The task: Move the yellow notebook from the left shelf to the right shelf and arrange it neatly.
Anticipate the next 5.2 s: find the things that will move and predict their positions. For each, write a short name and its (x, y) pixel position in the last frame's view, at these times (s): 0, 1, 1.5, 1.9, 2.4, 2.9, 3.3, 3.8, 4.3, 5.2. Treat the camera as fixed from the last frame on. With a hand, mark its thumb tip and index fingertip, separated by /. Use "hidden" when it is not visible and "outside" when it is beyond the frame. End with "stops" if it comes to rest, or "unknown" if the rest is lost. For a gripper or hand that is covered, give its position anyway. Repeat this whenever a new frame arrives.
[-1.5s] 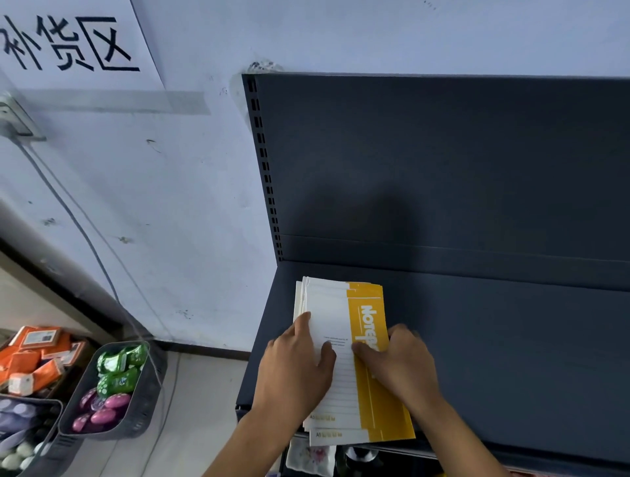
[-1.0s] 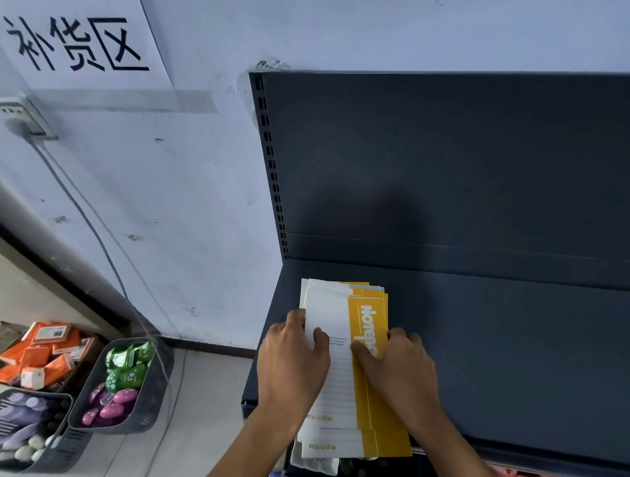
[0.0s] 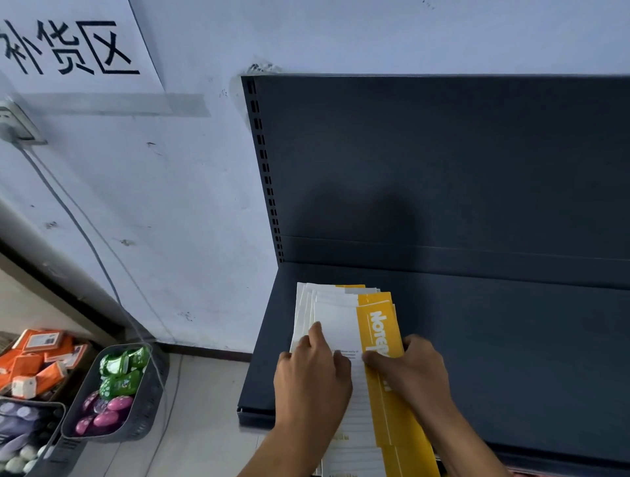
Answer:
yellow and white notebook stack: (368, 391) (421, 389) outside outside outside outside outside hidden outside outside
left hand: (342, 338)/(320, 313) (409, 329)/(394, 322) outside outside outside outside outside outside outside outside
right hand: (362, 349)/(388, 347) (426, 343)/(435, 337) outside outside outside outside outside unknown

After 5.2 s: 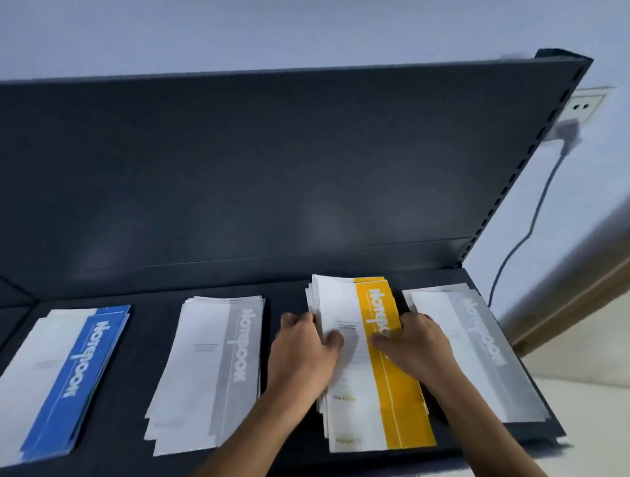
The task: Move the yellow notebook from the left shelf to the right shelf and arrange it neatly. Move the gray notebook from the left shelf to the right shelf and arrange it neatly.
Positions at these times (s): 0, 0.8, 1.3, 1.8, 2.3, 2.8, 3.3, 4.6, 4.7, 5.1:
left hand: (337, 325)/(321, 318) (300, 327)/(288, 316) (15, 353)/(23, 346) outside outside outside outside outside outside outside
right hand: (376, 333)/(393, 341) (337, 313)/(348, 292) (53, 350)/(69, 325) outside outside outside outside outside outside outside

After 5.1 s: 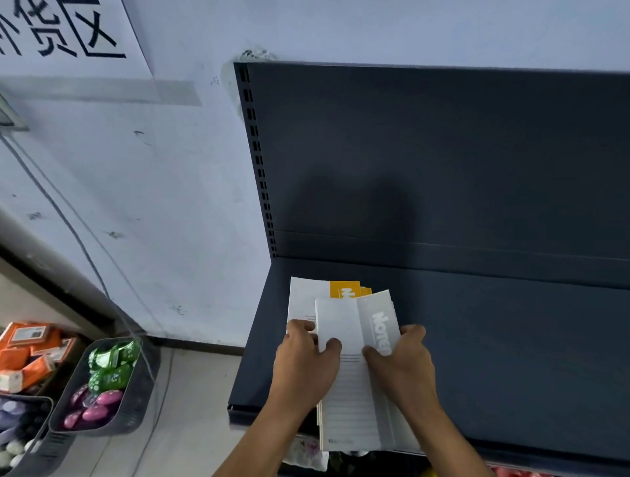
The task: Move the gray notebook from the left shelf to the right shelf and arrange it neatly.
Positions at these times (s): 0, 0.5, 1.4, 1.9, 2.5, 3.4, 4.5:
gray and white notebook stack: (362, 372) (392, 345) outside outside outside outside outside
left hand: (332, 339)/(314, 325) (365, 297)/(361, 297) outside outside outside outside outside
right hand: (367, 347)/(396, 334) (408, 329)/(405, 321) outside outside outside unknown

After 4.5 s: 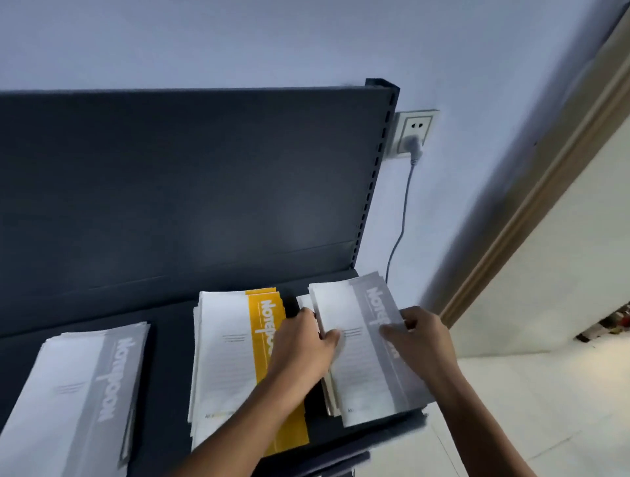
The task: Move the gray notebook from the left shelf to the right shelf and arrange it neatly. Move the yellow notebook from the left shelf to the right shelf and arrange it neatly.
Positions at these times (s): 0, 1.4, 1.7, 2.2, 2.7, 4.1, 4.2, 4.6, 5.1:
gray and white notebook stack: (367, 346) (334, 346) stops
left hand: (340, 324)/(323, 325) (150, 348)/(147, 337) outside unknown
right hand: (387, 328)/(391, 333) (193, 332)/(197, 315) outside unknown

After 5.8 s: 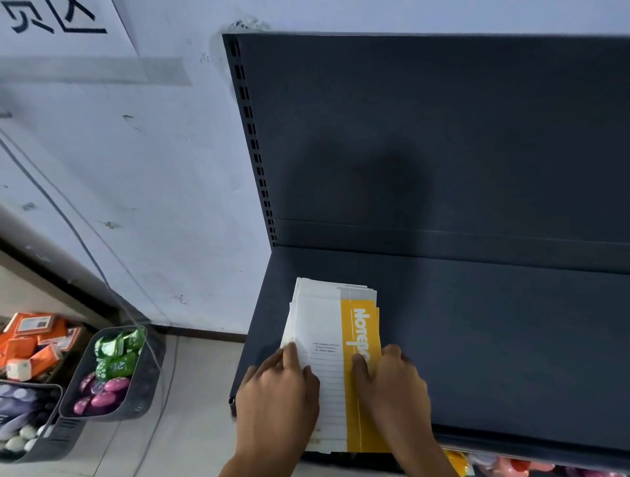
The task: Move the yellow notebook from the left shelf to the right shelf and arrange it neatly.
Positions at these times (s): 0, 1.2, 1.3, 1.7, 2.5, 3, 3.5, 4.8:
yellow and white notebook stack: (340, 374) (388, 358) (399, 364) (544, 419) outside outside outside outside
left hand: (311, 356)/(303, 332) (352, 349)/(337, 320) (366, 343)/(353, 314) (508, 373)/(496, 328) outside outside outside outside
right hand: (358, 346)/(375, 356) (413, 339)/(422, 355) (428, 342)/(429, 350) (573, 403)/(581, 386) outside outside unknown

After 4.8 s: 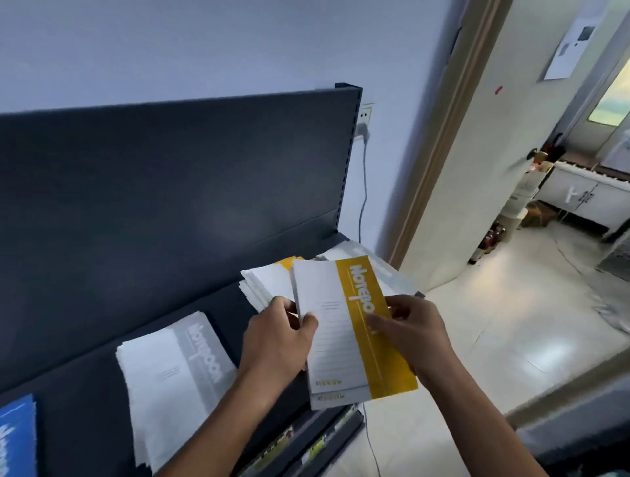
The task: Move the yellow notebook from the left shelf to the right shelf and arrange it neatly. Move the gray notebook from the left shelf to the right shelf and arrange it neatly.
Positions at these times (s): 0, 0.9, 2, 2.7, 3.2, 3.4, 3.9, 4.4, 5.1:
yellow and white notebook stack: (349, 329) (322, 287) (220, 338) hidden hidden hidden hidden hidden hidden
left hand: (312, 308)/(299, 309) (281, 286)/(269, 296) outside unknown
right hand: (368, 313)/(374, 301) (319, 281)/(331, 281) outside unknown

